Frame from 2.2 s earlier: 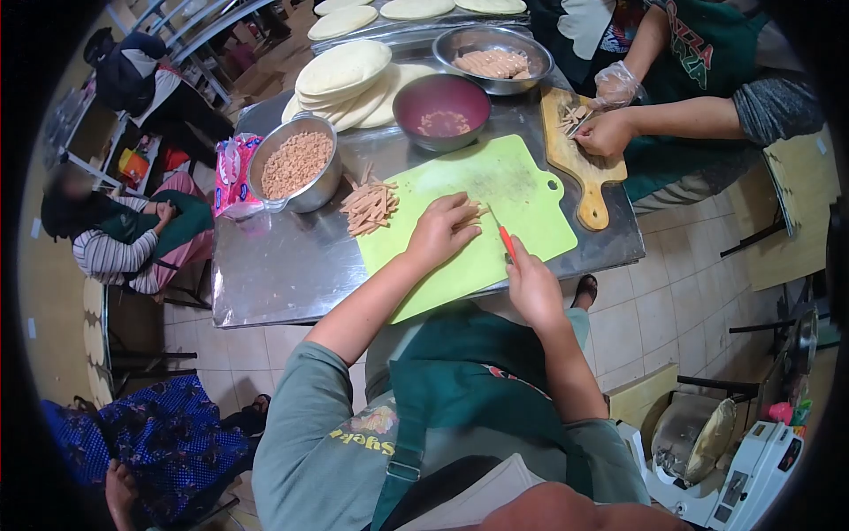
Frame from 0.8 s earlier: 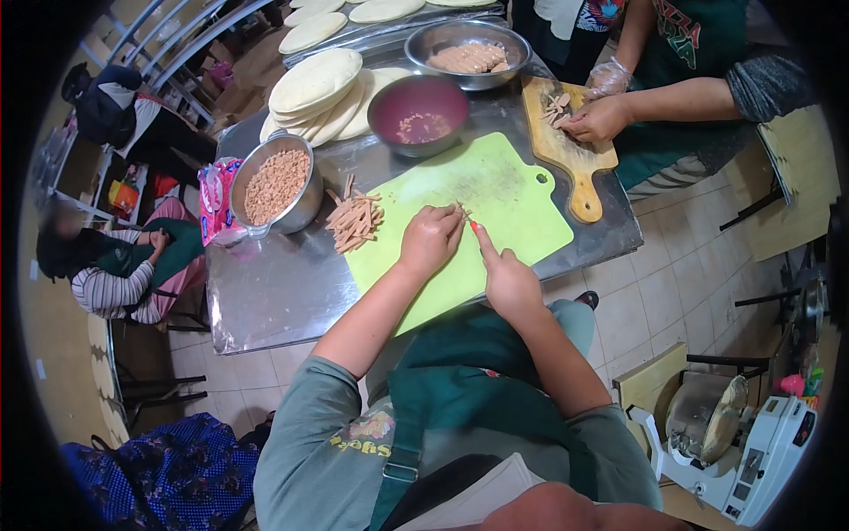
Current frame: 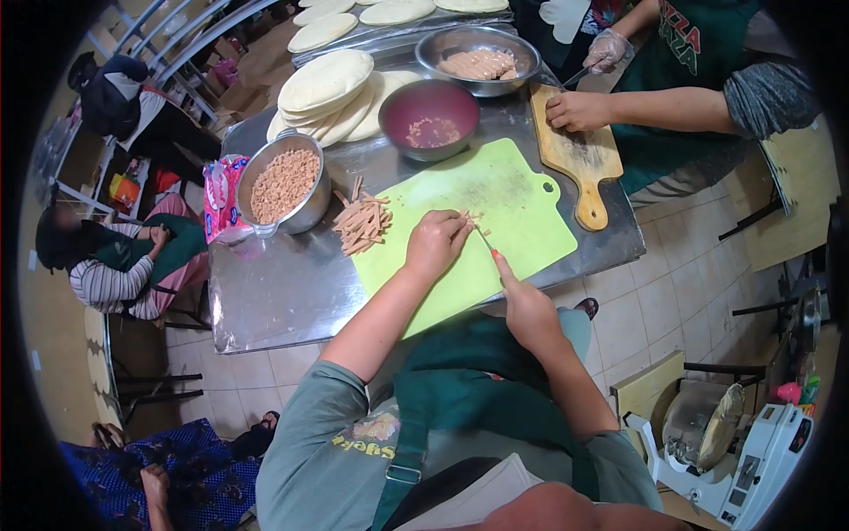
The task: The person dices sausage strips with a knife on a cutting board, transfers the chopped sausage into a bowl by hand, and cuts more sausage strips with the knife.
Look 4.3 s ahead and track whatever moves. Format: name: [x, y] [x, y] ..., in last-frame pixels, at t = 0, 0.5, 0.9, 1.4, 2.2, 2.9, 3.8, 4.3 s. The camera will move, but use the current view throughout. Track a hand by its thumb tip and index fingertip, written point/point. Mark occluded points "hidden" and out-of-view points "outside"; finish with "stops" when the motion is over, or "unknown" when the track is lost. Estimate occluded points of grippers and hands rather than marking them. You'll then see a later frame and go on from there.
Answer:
red-handled knife: [492, 251] [494, 255] [489, 255] [488, 256] [477, 238] [488, 256] [471, 238] [477, 250]
left hand: [468, 228]/[465, 222] [463, 233]/[464, 224] [462, 232]/[461, 225] [461, 232]/[460, 227] [460, 233]/[459, 231] [458, 235]/[454, 236] stops
right hand: [507, 294]/[499, 253] [506, 296]/[499, 255] [505, 299]/[495, 255] [503, 299]/[494, 257] [502, 287]/[482, 244] [506, 300]/[493, 257] [486, 279]/[477, 241] [497, 294]/[486, 253]

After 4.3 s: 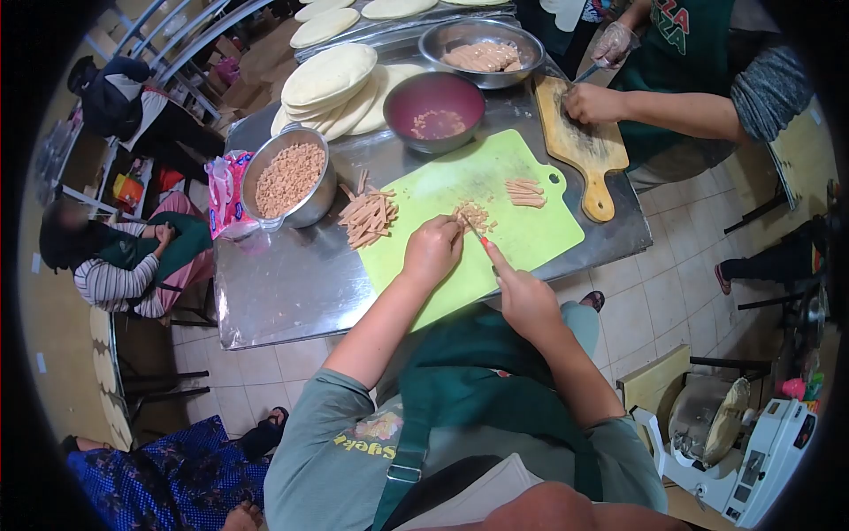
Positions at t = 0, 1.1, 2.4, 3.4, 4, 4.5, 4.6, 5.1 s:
red-handled knife: [484, 242] [486, 240] [489, 258] [477, 252] [471, 245] [486, 263] [480, 256] [470, 248]
left hand: [462, 231]/[459, 231] [465, 236]/[456, 235] [458, 235]/[452, 236] stops
right hand: [504, 285]/[493, 244] [505, 282]/[494, 242] [508, 302]/[495, 260] [504, 300]/[482, 256] [496, 290]/[476, 247] [506, 310]/[492, 266] [501, 303]/[488, 259] [493, 291]/[478, 251]

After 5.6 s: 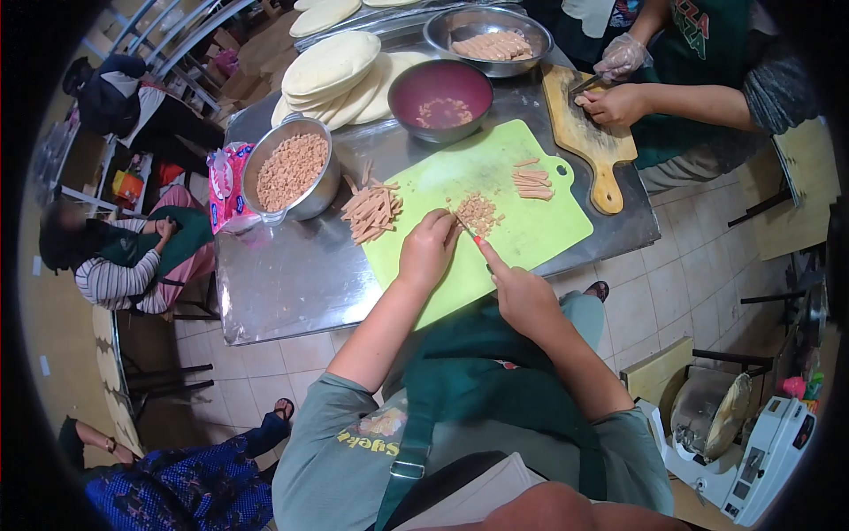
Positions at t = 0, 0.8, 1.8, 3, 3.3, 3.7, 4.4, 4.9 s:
red-handled knife: [478, 239] [481, 247] [472, 237] [474, 250] [478, 260] [465, 251] [471, 264] [462, 258]
bunch of sausage strips: [454, 222] [455, 227] [453, 225] [449, 232] [448, 233] [446, 236] stops
left hand: [458, 227]/[454, 220] [457, 232]/[452, 232] [454, 233]/[450, 234] [448, 239]/[447, 235] [447, 237]/[444, 236] [445, 241]/[442, 241] [442, 240]/[436, 239] [438, 243]/[430, 248]
right hand: [500, 283]/[484, 243] [508, 297]/[489, 251] [499, 285]/[479, 242] [501, 297]/[482, 253] [505, 305]/[484, 263] [496, 297]/[472, 255] [494, 309]/[476, 266] [490, 303]/[468, 260]

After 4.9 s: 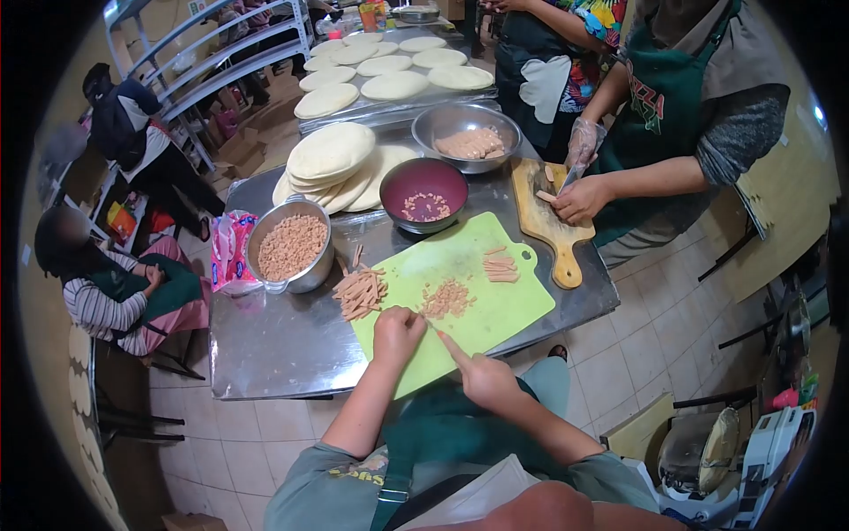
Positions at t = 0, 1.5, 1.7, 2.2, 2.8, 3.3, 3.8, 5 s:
red-handled knife: [440, 333] [448, 343] [445, 340] [456, 337] [440, 338] [455, 351] [507, 304] [532, 271]
left hand: [420, 321]/[412, 326] [417, 323]/[412, 324] [417, 323]/[412, 324] [417, 322]/[410, 310] [424, 334]/[412, 312] [421, 331]/[408, 320] [436, 334]/[416, 290] [508, 284]/[511, 262]
right hand: [466, 372]/[446, 335] [471, 379]/[452, 343] [468, 374]/[451, 339] [478, 370]/[466, 341] [462, 367]/[450, 335] [479, 383]/[461, 352] [513, 336]/[511, 299] [528, 300]/[541, 266]

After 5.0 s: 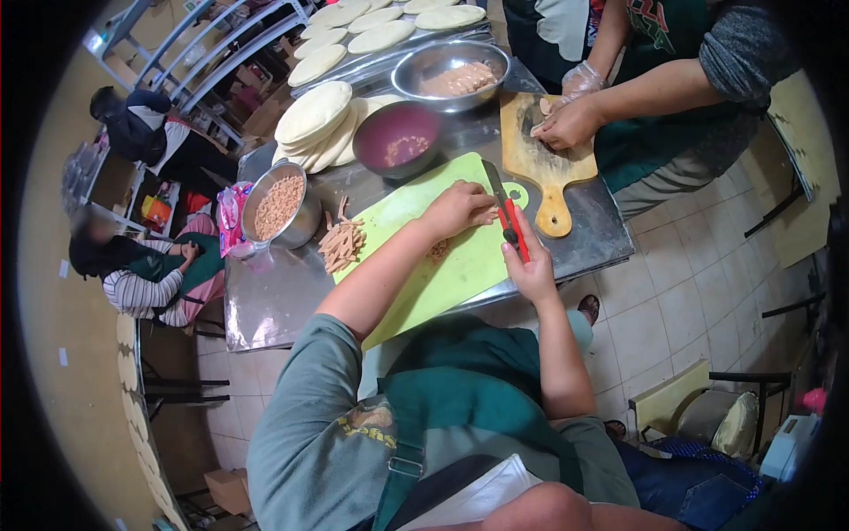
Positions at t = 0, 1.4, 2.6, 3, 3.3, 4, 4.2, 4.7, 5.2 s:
red-handled knife: [507, 212] [439, 259] [420, 283] [416, 297] [427, 282] [420, 272] stops
bunch of sausage strips: [486, 212] [371, 264] [386, 270] [390, 268] [395, 269] [401, 264] stops
left hand: [492, 227]/[496, 203] [373, 274]/[381, 259] [385, 284]/[375, 260] [389, 279]/[384, 260] [396, 280]/[396, 264] [405, 270]/[404, 260] stops
right hand: [505, 246]/[516, 205] [462, 284]/[446, 247] [440, 318]/[427, 281] [439, 332]/[423, 296] [448, 318]/[433, 280] [444, 308]/[423, 270] [449, 309]/[425, 271] stops

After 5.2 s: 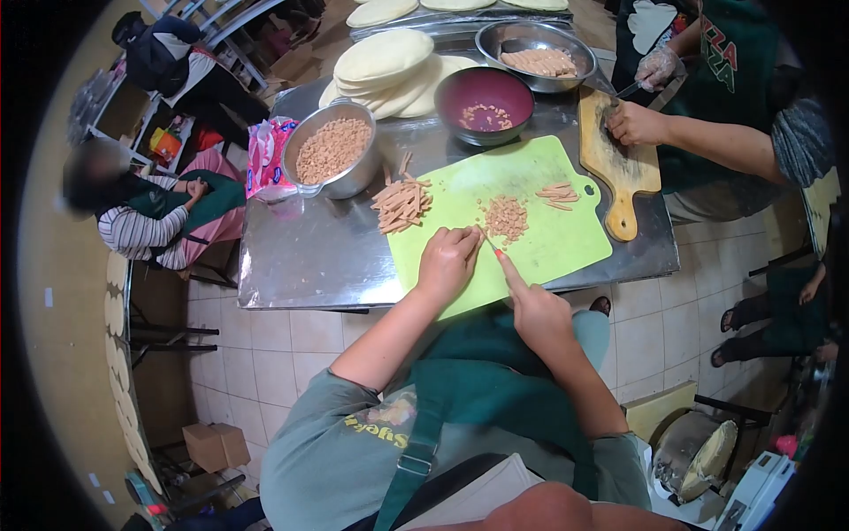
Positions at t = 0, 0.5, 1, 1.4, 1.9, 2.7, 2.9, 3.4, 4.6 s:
red-handled knife: [497, 251] [494, 251] [499, 259] [500, 273] [497, 276] [491, 262] [482, 254] [486, 261] [491, 279]
bunch of sausage strips: [475, 235] [472, 236] [470, 239] [469, 238] [466, 240] [463, 243] stops
left hand: [480, 242]/[478, 235] [477, 244]/[475, 236] [475, 245]/[471, 239] [473, 248]/[471, 240] [470, 252]/[469, 243] [468, 253]/[465, 249] [468, 254]/[465, 249] [466, 256]/[461, 253] [465, 258]/[460, 255]
right hand: [519, 297]/[504, 253] [517, 298]/[501, 255] [517, 304]/[503, 261] [518, 316]/[505, 276] [512, 318]/[502, 278] [507, 304]/[498, 262] [501, 299]/[493, 258] [505, 304]/[495, 263] [506, 321]/[497, 281]

